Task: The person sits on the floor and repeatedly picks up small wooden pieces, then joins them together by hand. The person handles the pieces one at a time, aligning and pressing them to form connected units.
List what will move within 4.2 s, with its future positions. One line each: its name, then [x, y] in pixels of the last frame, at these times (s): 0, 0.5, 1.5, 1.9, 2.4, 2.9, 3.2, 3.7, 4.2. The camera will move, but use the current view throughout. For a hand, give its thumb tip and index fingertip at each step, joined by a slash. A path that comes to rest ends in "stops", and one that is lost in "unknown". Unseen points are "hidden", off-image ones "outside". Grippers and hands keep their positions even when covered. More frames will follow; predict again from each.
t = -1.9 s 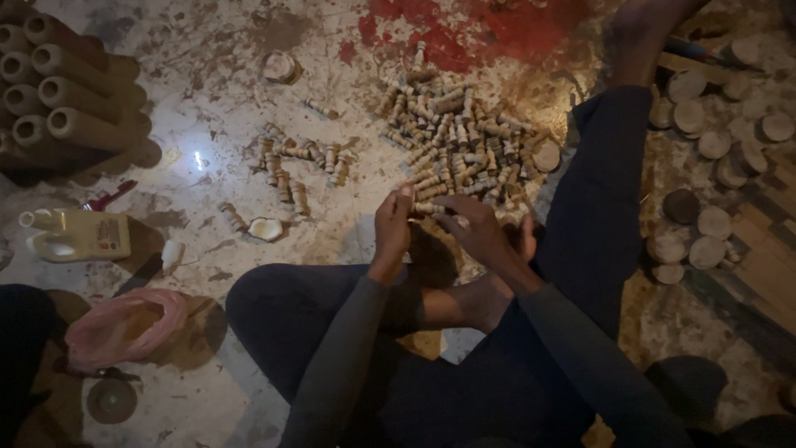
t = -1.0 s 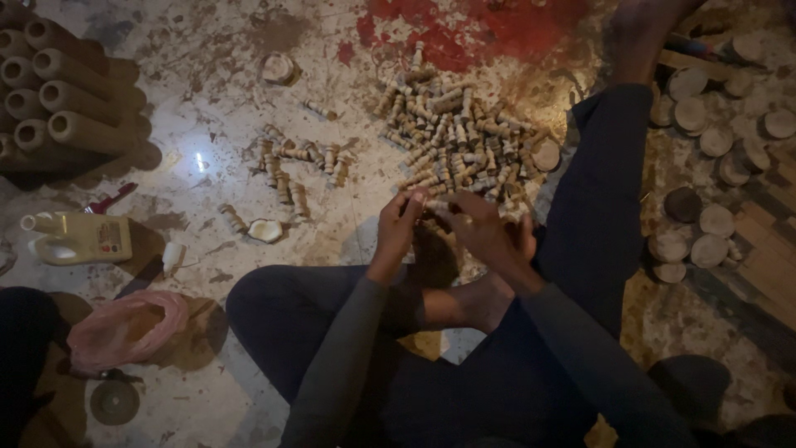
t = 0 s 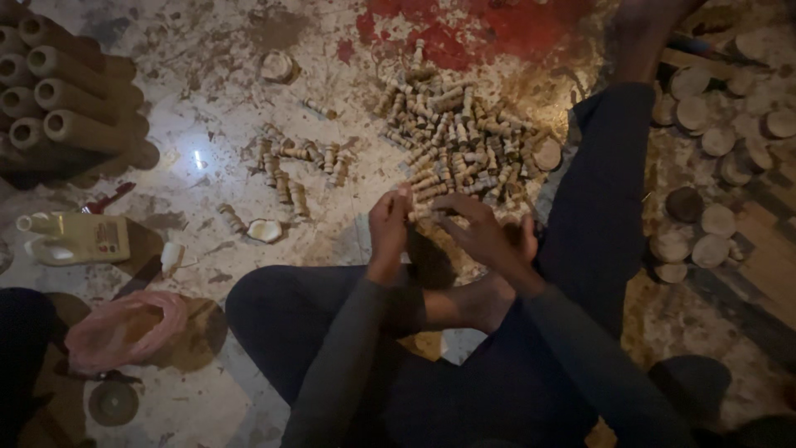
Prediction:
small turned wooden spindle: [429, 213] [444, 198] [447, 201] [448, 199] [448, 201] [447, 204] [449, 202] [447, 201] [440, 202]
small reddish sandpaper scrap: [407, 195] [420, 200] [431, 198] [431, 202] [432, 202] [432, 199] [433, 203] [431, 200] [426, 196]
left hand: [404, 182]/[408, 209] [418, 195]/[428, 193] [425, 206]/[429, 190] [430, 208]/[430, 196] [436, 207]/[438, 201] [433, 205]/[433, 197] [438, 205]/[439, 201] [430, 201]/[427, 195] [422, 202]/[421, 195]
right hand: [436, 218]/[435, 204] [446, 206]/[447, 191] [442, 203]/[438, 194] [452, 191]/[443, 194] [449, 190]/[447, 204] [450, 194]/[440, 192] [450, 193]/[446, 194] [446, 196]/[437, 192] [443, 197]/[434, 197]

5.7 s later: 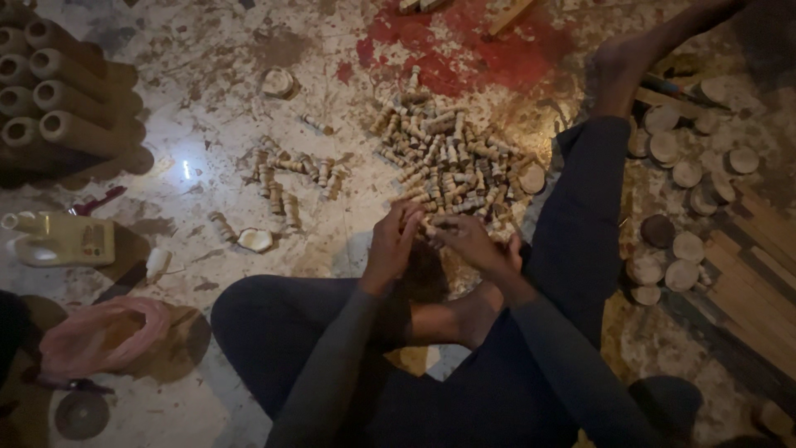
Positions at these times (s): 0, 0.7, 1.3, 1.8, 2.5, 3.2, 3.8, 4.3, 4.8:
left hand: [418, 214]/[417, 207] [419, 214]/[427, 211] [411, 212]/[420, 209] [403, 209]/[414, 209] [422, 219]/[428, 212] [415, 211]/[419, 219] [413, 215]/[423, 223] [411, 212]/[426, 221] [419, 215]/[425, 209]
right hand: [430, 229]/[426, 216] [433, 229]/[434, 216] [432, 230]/[431, 217] [429, 234]/[429, 220] [441, 234]/[428, 220] [423, 228]/[424, 237] [426, 234]/[421, 241] [431, 234]/[424, 241] [428, 236]/[433, 237]

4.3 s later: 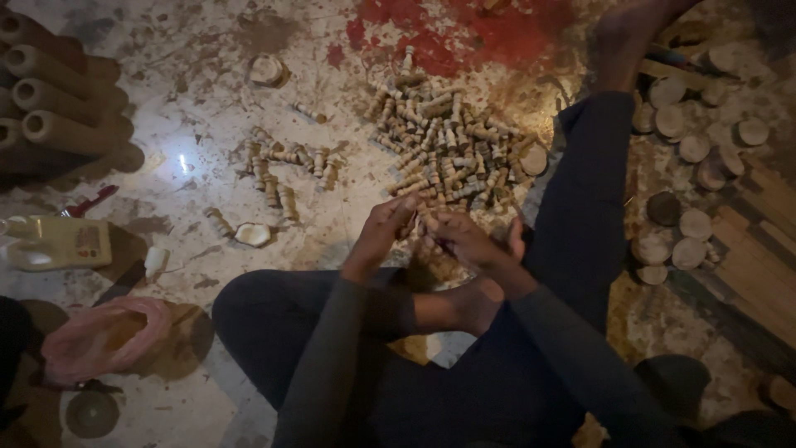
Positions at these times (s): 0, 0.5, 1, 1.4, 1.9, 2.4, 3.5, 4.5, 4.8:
small turned wooden spindle: [430, 220] [430, 215] [431, 233] [430, 220] [430, 212] [433, 207] [420, 207] [438, 209] [436, 214]
small reddish sandpaper scrap: [412, 212] [419, 204] [415, 225] [411, 218] [420, 206] [417, 199] [388, 201] [427, 204] [428, 205]
left hand: [411, 198]/[426, 208] [419, 202]/[425, 195] [414, 208]/[420, 227] [407, 205]/[421, 217] [416, 204]/[427, 202] [415, 198]/[418, 196] [377, 179]/[388, 202] [426, 205]/[429, 199] [425, 205]/[434, 201]
right hand: [431, 220]/[425, 227] [429, 222]/[434, 223] [445, 227]/[433, 247] [442, 227]/[431, 207] [435, 219]/[438, 205] [435, 207]/[431, 206] [433, 216]/[438, 203] [440, 218]/[445, 208] [439, 222]/[438, 209]

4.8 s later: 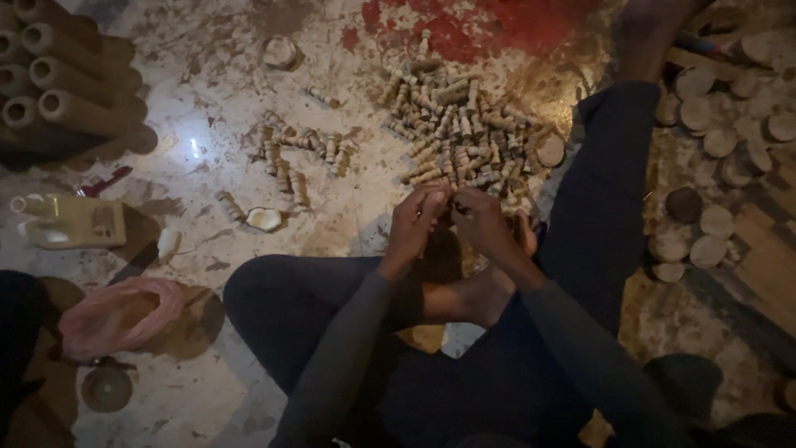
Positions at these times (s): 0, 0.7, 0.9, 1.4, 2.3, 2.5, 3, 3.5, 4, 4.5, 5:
small reddish sandpaper scrap: [440, 194] [429, 191] [430, 200] [439, 191] [438, 193] [439, 190] [440, 192] [438, 191] [437, 191] [435, 192] [412, 191]
left hand: [437, 195]/[446, 190] [428, 187]/[441, 184] [427, 187]/[440, 193] [437, 191]/[446, 186] [437, 193]/[448, 194] [437, 191]/[446, 183] [441, 194]/[447, 182] [438, 193]/[446, 183] [437, 191]/[443, 182] [437, 194]/[442, 189] [409, 178]/[420, 173]
right hand: [450, 212]/[449, 199] [447, 211]/[446, 193] [449, 205]/[452, 195] [449, 209]/[454, 204] [449, 209]/[456, 211] [451, 216]/[452, 207] [456, 211]/[453, 200] [454, 212]/[448, 201] [449, 215]/[445, 202] [448, 217]/[444, 207] [445, 204]/[444, 183]

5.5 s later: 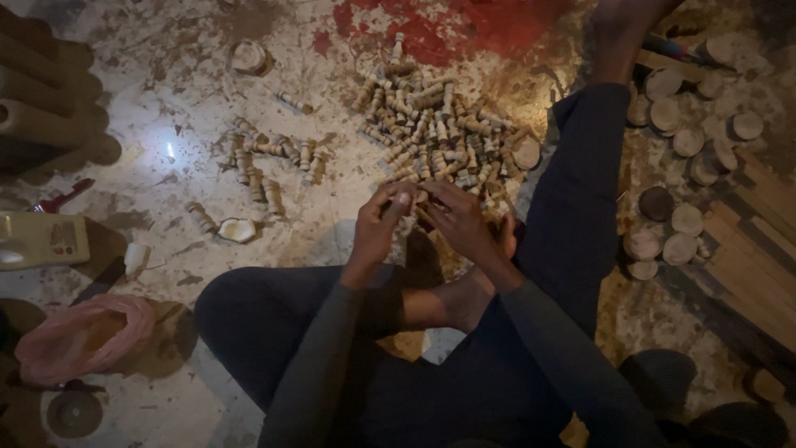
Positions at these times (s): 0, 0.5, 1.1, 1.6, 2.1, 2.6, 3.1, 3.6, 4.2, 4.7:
left hand: [404, 196]/[410, 185] [410, 195]/[418, 194] [415, 199]/[422, 200] [410, 191]/[420, 186] [391, 188]/[407, 198] [399, 195]/[412, 185] [392, 191]/[410, 191] [405, 194]/[414, 192] [400, 195]/[407, 184] [397, 191]/[410, 190]
right hand: [426, 204]/[421, 182] [436, 212]/[438, 206] [437, 215]/[437, 209] [426, 218]/[425, 203] [429, 214]/[425, 192] [424, 213]/[426, 196] [419, 215]/[426, 201] [421, 209]/[419, 213] [428, 206]/[429, 193] [426, 213]/[427, 196]

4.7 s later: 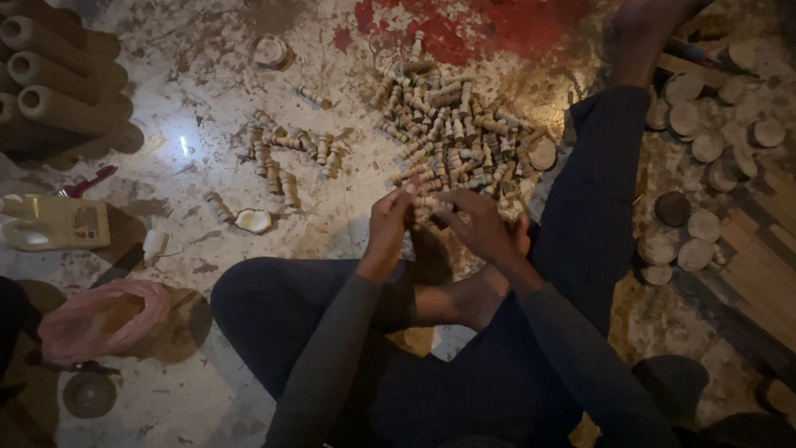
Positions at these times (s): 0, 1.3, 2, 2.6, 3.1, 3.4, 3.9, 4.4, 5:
small reddish sandpaper scrap: [410, 189] [419, 186] [430, 192] [426, 187] [420, 184] [414, 183] [407, 189] [412, 186] [399, 179]
left hand: [410, 189]/[422, 189] [416, 189]/[426, 180] [426, 193]/[436, 188] [421, 192]/[425, 186] [415, 189]/[422, 191] [412, 188]/[415, 182] [403, 183]/[410, 207] [404, 182]/[418, 174] [399, 175]/[401, 183]
right hand: [438, 212]/[439, 195] [439, 209]/[447, 197] [444, 215]/[445, 208] [438, 209]/[438, 198] [435, 208]/[436, 194] [437, 195]/[429, 213] [437, 208]/[437, 196] [439, 204]/[441, 189] [438, 202]/[441, 186]

